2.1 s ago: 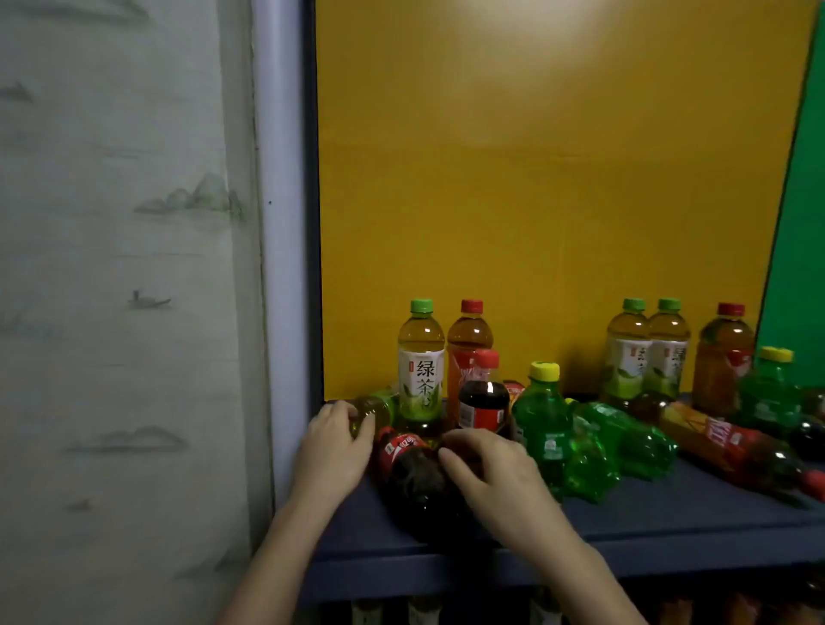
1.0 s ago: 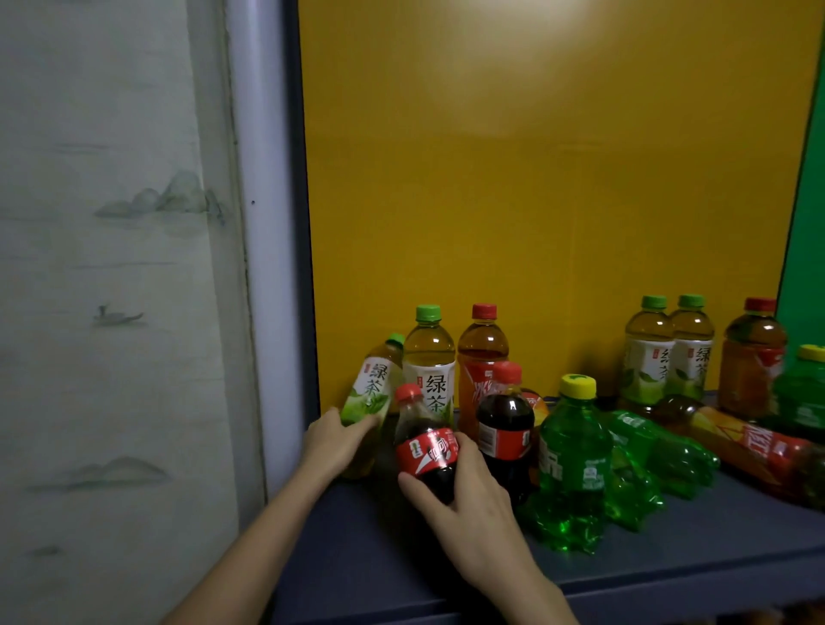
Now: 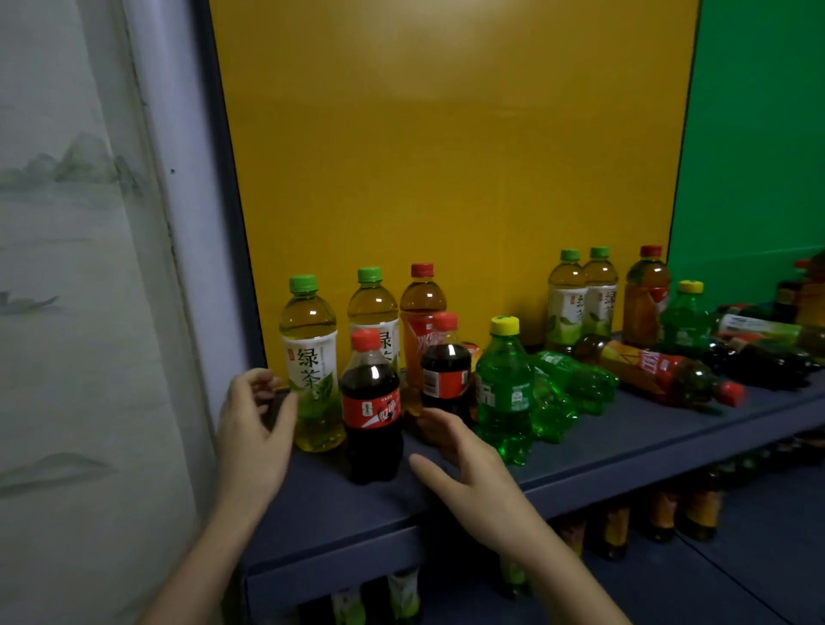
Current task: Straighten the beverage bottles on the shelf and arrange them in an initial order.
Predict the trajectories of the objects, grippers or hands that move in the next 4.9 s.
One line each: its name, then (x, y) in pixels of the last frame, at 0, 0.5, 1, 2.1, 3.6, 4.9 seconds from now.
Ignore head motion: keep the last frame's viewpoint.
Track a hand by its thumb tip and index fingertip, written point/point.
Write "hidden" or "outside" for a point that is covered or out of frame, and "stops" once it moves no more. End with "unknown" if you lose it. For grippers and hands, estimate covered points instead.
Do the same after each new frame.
small green soda bottle: (548, 410) (548, 410) (550, 388) (556, 394) (526, 378) (526, 378)
orange iced tea bottle: (472, 354) (472, 354) (472, 354) (474, 368) (498, 310) (498, 310)
small green soda bottle: (576, 379) (576, 379) (584, 377) (604, 377) (589, 361) (583, 352)
orange iced tea bottle: (655, 370) (655, 370) (655, 370) (655, 370) (646, 373) (675, 340)
left hand: (295, 396)/(278, 372) (620, 423)/(599, 426) (573, 373)/(532, 355) (620, 402)/(544, 393) (619, 342)/(578, 340) (610, 353)/(554, 335)
right hand: (408, 453)/(414, 402) (609, 376)/(595, 368) (564, 352)/(554, 341) (462, 358)/(463, 371) (647, 349)/(646, 345) (698, 349)/(713, 301)

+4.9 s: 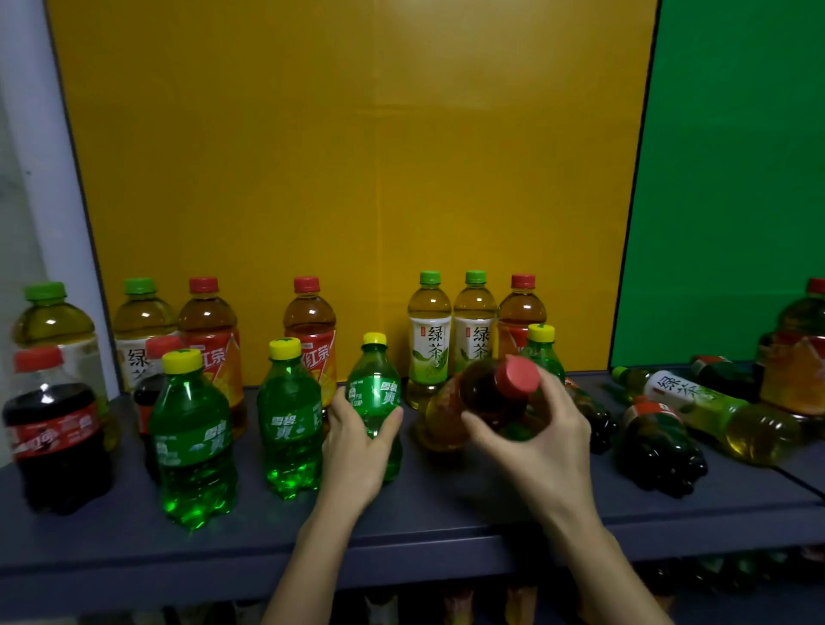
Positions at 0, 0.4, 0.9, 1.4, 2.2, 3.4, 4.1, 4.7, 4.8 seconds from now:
orange iced tea bottle: (474, 402) (456, 387) (447, 390) stops
small cola bottle: (589, 419) (589, 419) (589, 419) (589, 407) (544, 412) (540, 391) (485, 405) stops
small cola bottle: (660, 446) (660, 446) (660, 446) (660, 446) (643, 447) (669, 396) (662, 396) stops
green tea bottle: (709, 411) (709, 411) (709, 411) (709, 411) (709, 411) (709, 411) (712, 417) (699, 406) (694, 402)
small cola bottle: (726, 376) (726, 376) (726, 376) (726, 376) (726, 376) (726, 376) (742, 371) (756, 366) (744, 366)
left hand: (398, 406)/(346, 374) (399, 424)/(345, 372) (382, 442)/(351, 386) (633, 410)/(617, 395) (603, 400)/(547, 381) (636, 418)/(602, 369) (730, 381)/(645, 370) (714, 383)/(659, 380) (709, 378)/(650, 375)
right hand: (458, 421)/(501, 358) (435, 342)/(467, 306) (472, 373)/(487, 341) (672, 393)/(686, 403) (636, 405)/(639, 403) (715, 400)/(714, 358) (769, 372)/(751, 339) (728, 367)/(736, 337) (718, 371)/(726, 340)

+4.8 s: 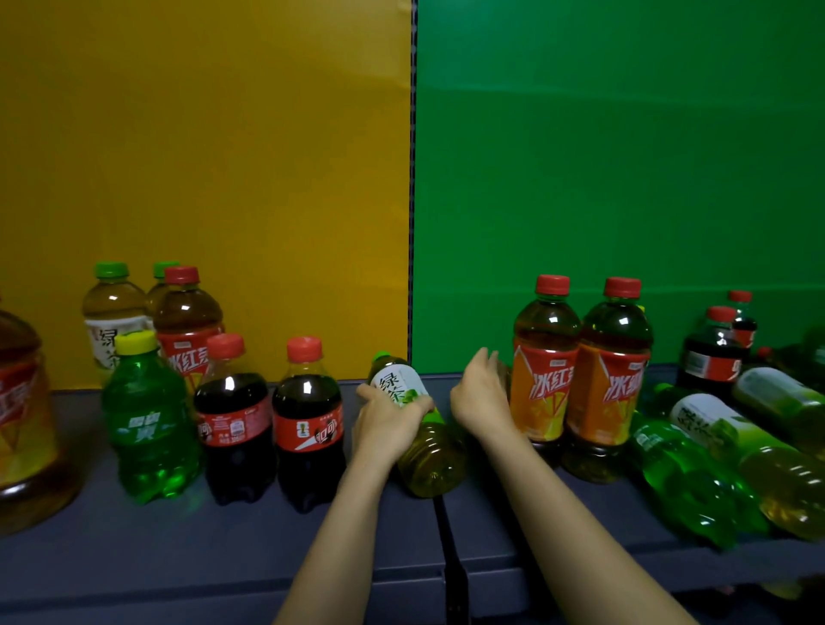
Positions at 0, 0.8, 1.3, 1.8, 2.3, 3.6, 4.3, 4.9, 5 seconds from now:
green tea bottle: (416, 425) (397, 380) (400, 378) (406, 384) stops
small cola bottle: (500, 380) (454, 359) (465, 365) (466, 369) stops
small green soda bottle: (690, 479) (690, 479) (690, 479) (690, 479) (690, 479) (692, 471) (676, 403) (670, 412) (669, 412)
green tea bottle: (748, 459) (748, 459) (748, 459) (748, 459) (748, 459) (742, 460) (755, 387) (744, 383) (743, 384)
left hand: (430, 397)/(380, 391) (424, 384)/(366, 346) (435, 401)/(373, 347) (436, 423)/(377, 364) (533, 447)/(526, 420) (734, 447)/(687, 474) (728, 435)/(648, 385) (719, 446)/(646, 398) (716, 449)/(644, 396)
right hand: (461, 387)/(489, 349) (433, 377)/(479, 356) (433, 398)/(483, 354) (442, 404)/(490, 367) (546, 460)/(528, 418) (721, 432)/(714, 437) (725, 408)/(762, 357) (714, 409)/(761, 352) (715, 409)/(760, 355)

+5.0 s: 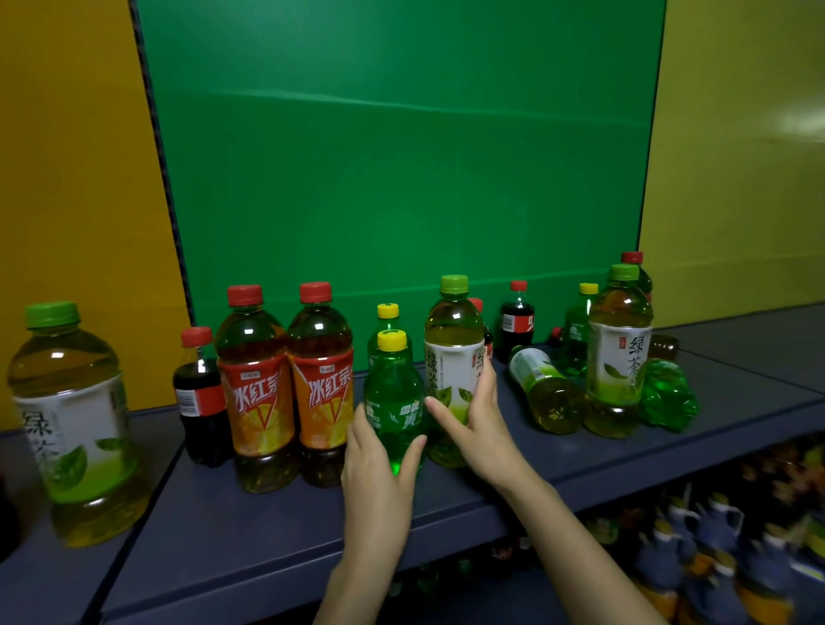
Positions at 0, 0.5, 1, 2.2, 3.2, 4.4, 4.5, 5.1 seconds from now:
green tea bottle: (544, 388) (544, 388) (548, 385) (542, 346) (569, 345) stops
small green soda bottle: (668, 393) (668, 393) (669, 394) (662, 354) (635, 361) stops
orange iced tea bottle: (663, 348) (663, 348) (663, 348) (663, 348) (652, 349) (647, 319) (654, 320) (704, 305)
orange iced tea bottle: (637, 277) (637, 277) (637, 277) (637, 277) (637, 277) (636, 309) (627, 310) (690, 307)
left hand: (422, 436)/(368, 394) (483, 432)/(480, 426) (571, 362)/(545, 364) (577, 361)/(536, 345) (653, 366)/(633, 356) (663, 322)/(619, 298) (654, 320)/(608, 297) (723, 314)/(678, 303)
right hand: (423, 398)/(474, 341) (557, 409)/(546, 399) (691, 368)/(703, 368) (651, 364)/(680, 312) (693, 340)/(682, 338) (673, 329)/(667, 311) (675, 333)/(675, 312) (734, 320)/(733, 291)

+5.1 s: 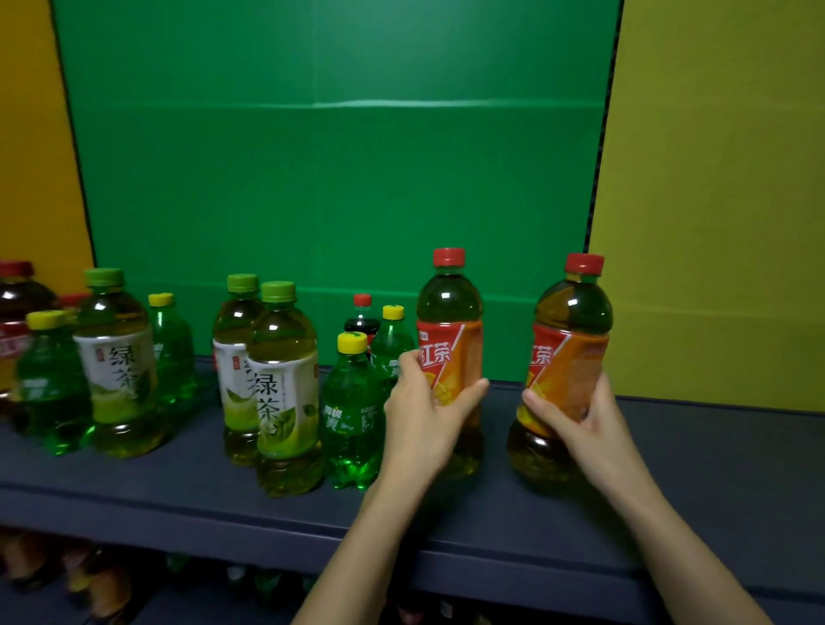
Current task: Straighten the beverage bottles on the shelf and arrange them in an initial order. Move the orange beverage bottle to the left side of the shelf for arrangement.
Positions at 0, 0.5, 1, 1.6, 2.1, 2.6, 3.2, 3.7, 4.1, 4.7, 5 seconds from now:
orange iced tea bottle: (562, 369) (354, 378) outside outside outside outside outside outside stops
orange iced tea bottle: (450, 361) (134, 369) outside hidden outside outside outside outside outside stops
left hand: (487, 381)/(438, 352) (205, 418)/(154, 367) outside outside outside outside outside outside outside outside outside
right hand: (521, 396)/(555, 353) (332, 438)/(352, 371) outside outside outside outside outside outside outside outside outside

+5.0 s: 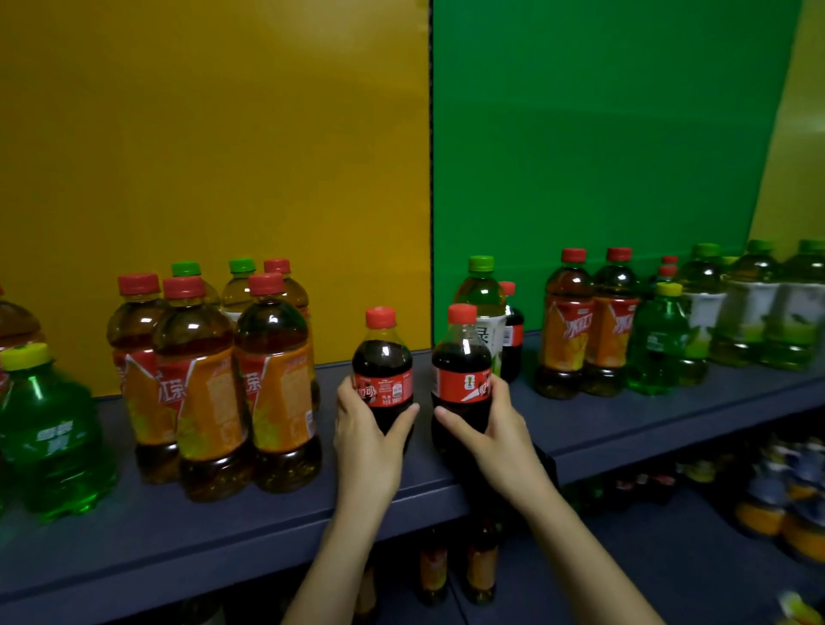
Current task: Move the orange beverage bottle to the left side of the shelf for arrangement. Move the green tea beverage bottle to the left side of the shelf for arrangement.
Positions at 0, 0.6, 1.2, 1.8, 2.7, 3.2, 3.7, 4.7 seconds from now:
small cola bottle: (383, 378) (712, 401) outside outside (813, 315) outside stops
small cola bottle: (462, 378) outside outside outside (779, 322) (812, 318) stops
green tea bottle: (748, 304) (748, 304) (748, 304) (748, 304) (748, 304) (748, 304) (747, 299) outside
green tea bottle: (799, 305) (799, 305) (799, 305) (799, 305) (799, 305) (799, 305) (802, 302) outside
left hand: (416, 406)/(362, 368) (753, 453)/(679, 389) outside outside/(763, 336) (767, 350)/(718, 340) outside/(804, 296) (790, 280)/(735, 269) outside
right hand: (435, 408)/(465, 365) (824, 474)/outside outside outside (757, 349)/(764, 328) (815, 330)/(823, 307) (798, 316)/(821, 281) outside

